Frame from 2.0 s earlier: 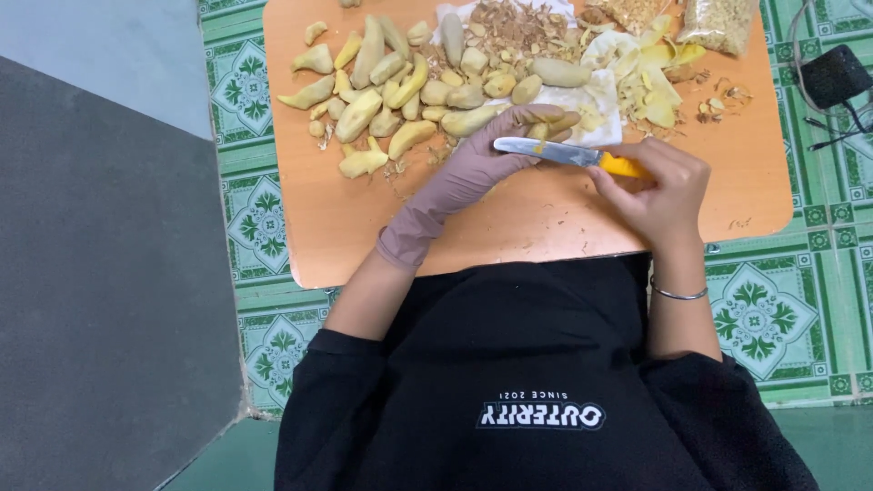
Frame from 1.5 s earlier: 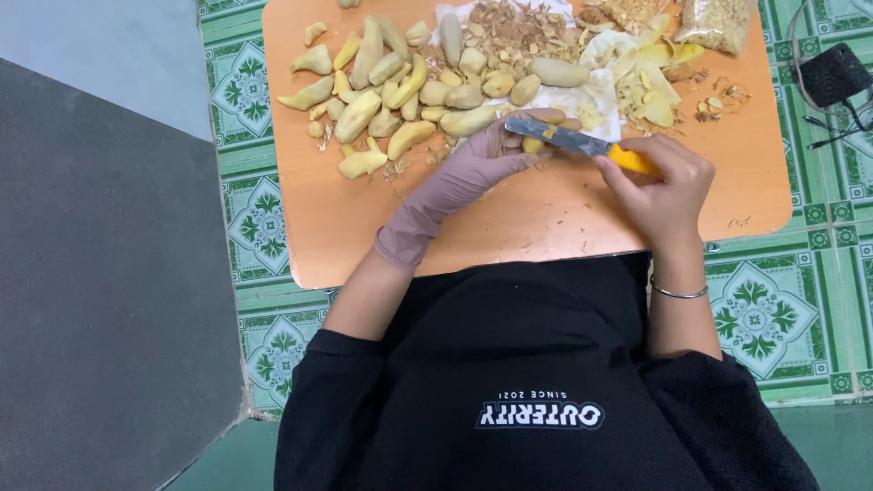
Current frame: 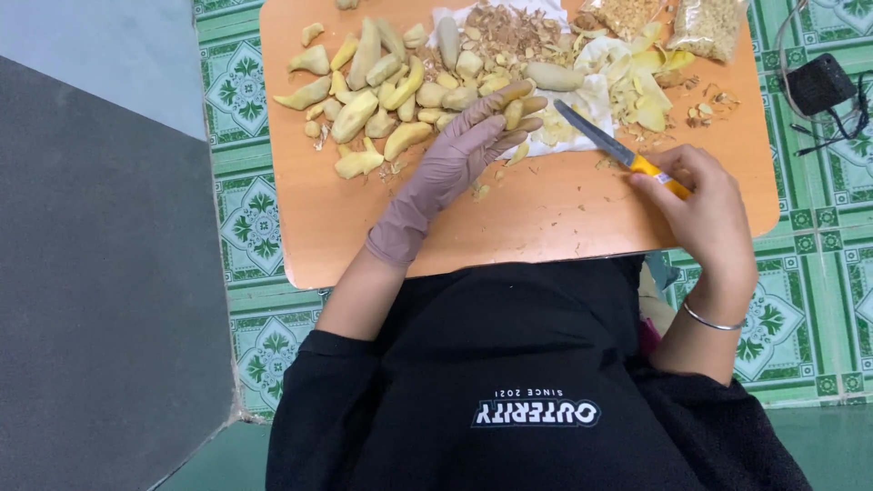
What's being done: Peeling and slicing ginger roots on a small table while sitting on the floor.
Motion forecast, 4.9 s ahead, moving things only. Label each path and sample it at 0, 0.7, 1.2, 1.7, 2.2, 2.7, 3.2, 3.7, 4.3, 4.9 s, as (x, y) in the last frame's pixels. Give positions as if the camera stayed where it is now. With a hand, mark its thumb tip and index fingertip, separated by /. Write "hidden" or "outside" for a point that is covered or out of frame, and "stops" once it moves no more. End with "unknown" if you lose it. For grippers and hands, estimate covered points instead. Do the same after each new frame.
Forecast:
knife with yellow handle: (619, 151) (702, 127) (571, 162) (576, 161) (587, 148) (580, 157) (583, 155) (584, 156) (583, 156) (602, 145)
small ginger piece: (513, 115) (527, 127) (523, 124) (528, 126) (561, 162) (529, 120) (522, 112) (534, 121) (545, 138) (536, 125)
left hand: (502, 125)/(523, 86) (520, 150)/(533, 99) (521, 155)/(526, 96) (525, 155)/(532, 103) (550, 182)/(555, 141) (524, 144)/(533, 92) (518, 139)/(524, 86) (529, 146)/(538, 98) (541, 162)/(546, 117) (537, 147)/(539, 97)
right hand: (634, 180)/(655, 167) (692, 166)/(709, 143) (580, 179)/(602, 170) (587, 174)/(608, 167) (593, 166)/(610, 166) (591, 168)/(611, 170) (596, 165)/(616, 170) (595, 169)/(617, 170) (592, 169)/(617, 168) (608, 163)/(622, 166)

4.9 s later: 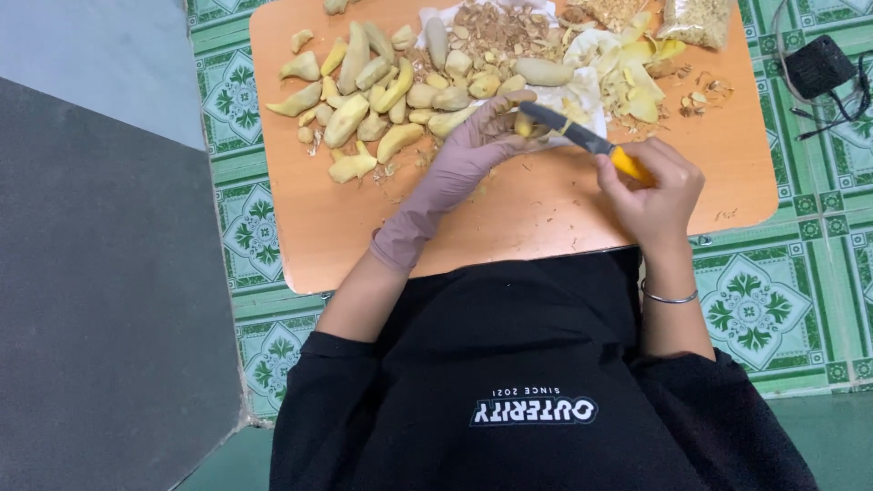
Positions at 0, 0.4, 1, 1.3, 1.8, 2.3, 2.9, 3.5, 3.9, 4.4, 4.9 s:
knife with yellow handle: (592, 140) (576, 153) (572, 155) (569, 157) (573, 156) (572, 164) (575, 164) (604, 137) (569, 165) (573, 158) (600, 134)
small ginger piece: (524, 124) (522, 119) (524, 125) (531, 132) (526, 129) (528, 138) (549, 148) (539, 145) (530, 135) stops
left hand: (526, 146)/(526, 95) (517, 138)/(525, 92) (520, 148)/(524, 102) (527, 155)/(528, 109) (526, 149)/(529, 104) (525, 163)/(531, 117) (539, 169)/(549, 125) (534, 166)/(545, 123) (522, 154)/(532, 108) (525, 154)/(533, 111) (534, 153)/(537, 110)
right hand: (599, 159)/(613, 161) (589, 168)/(608, 165) (583, 168)/(604, 165) (581, 169)/(602, 167) (585, 168)/(608, 164) (580, 173)/(605, 171) (585, 173)/(605, 171) (608, 154)/(619, 161) (585, 176)/(600, 174) (584, 172)/(605, 168) (603, 154)/(613, 159)

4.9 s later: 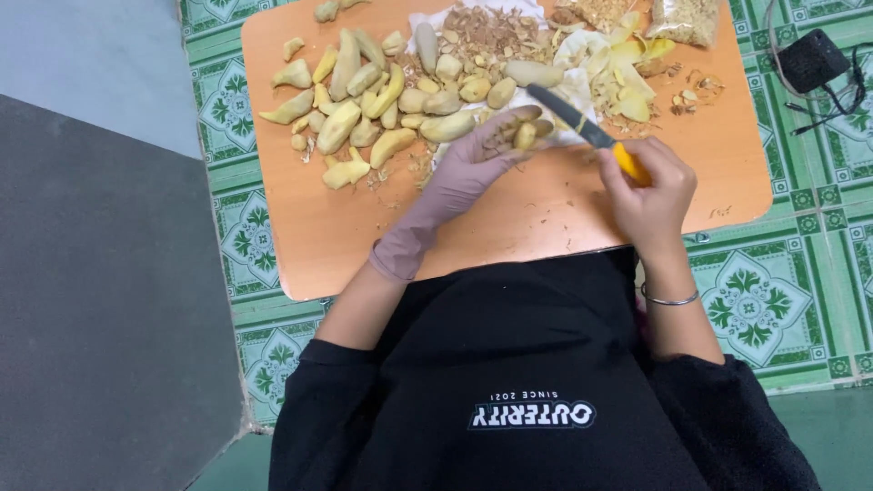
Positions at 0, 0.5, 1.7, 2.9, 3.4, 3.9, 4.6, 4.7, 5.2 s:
knife with yellow handle: (595, 134) (564, 155) (576, 152) (570, 154) (567, 156) (565, 157) (565, 164) stops
small ginger piece: (524, 135) (504, 115) (502, 118) (516, 131) (507, 118) (509, 123) (525, 138) (518, 134) (534, 151)
left hand: (528, 153)/(531, 111) (501, 152)/(502, 90) (508, 145)/(503, 94) (528, 161)/(521, 115) (513, 149)/(506, 95) (513, 153)/(509, 103) (526, 167)/(525, 119) (527, 166)/(524, 117) (536, 180)/(535, 132)
right hand: (598, 153)/(608, 158) (582, 168)/(600, 163) (595, 164)/(607, 163) (581, 170)/(600, 169) (584, 169)/(601, 168) (580, 168)/(600, 167) (576, 176)/(600, 170) stops

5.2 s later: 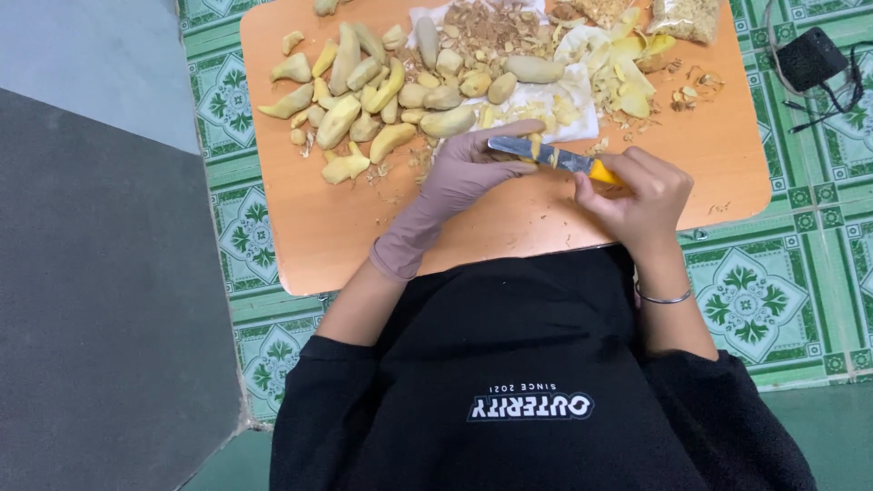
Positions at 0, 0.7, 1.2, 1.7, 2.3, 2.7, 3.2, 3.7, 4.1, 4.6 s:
knife with yellow handle: (567, 160) (587, 141) (565, 145) (558, 155) (559, 157) (553, 166) (560, 157) (563, 149) (563, 148) (556, 158)
right hand: (577, 171)/(601, 169) (594, 157)/(606, 156) (586, 162)/(587, 153) (582, 167)/(581, 158) stops

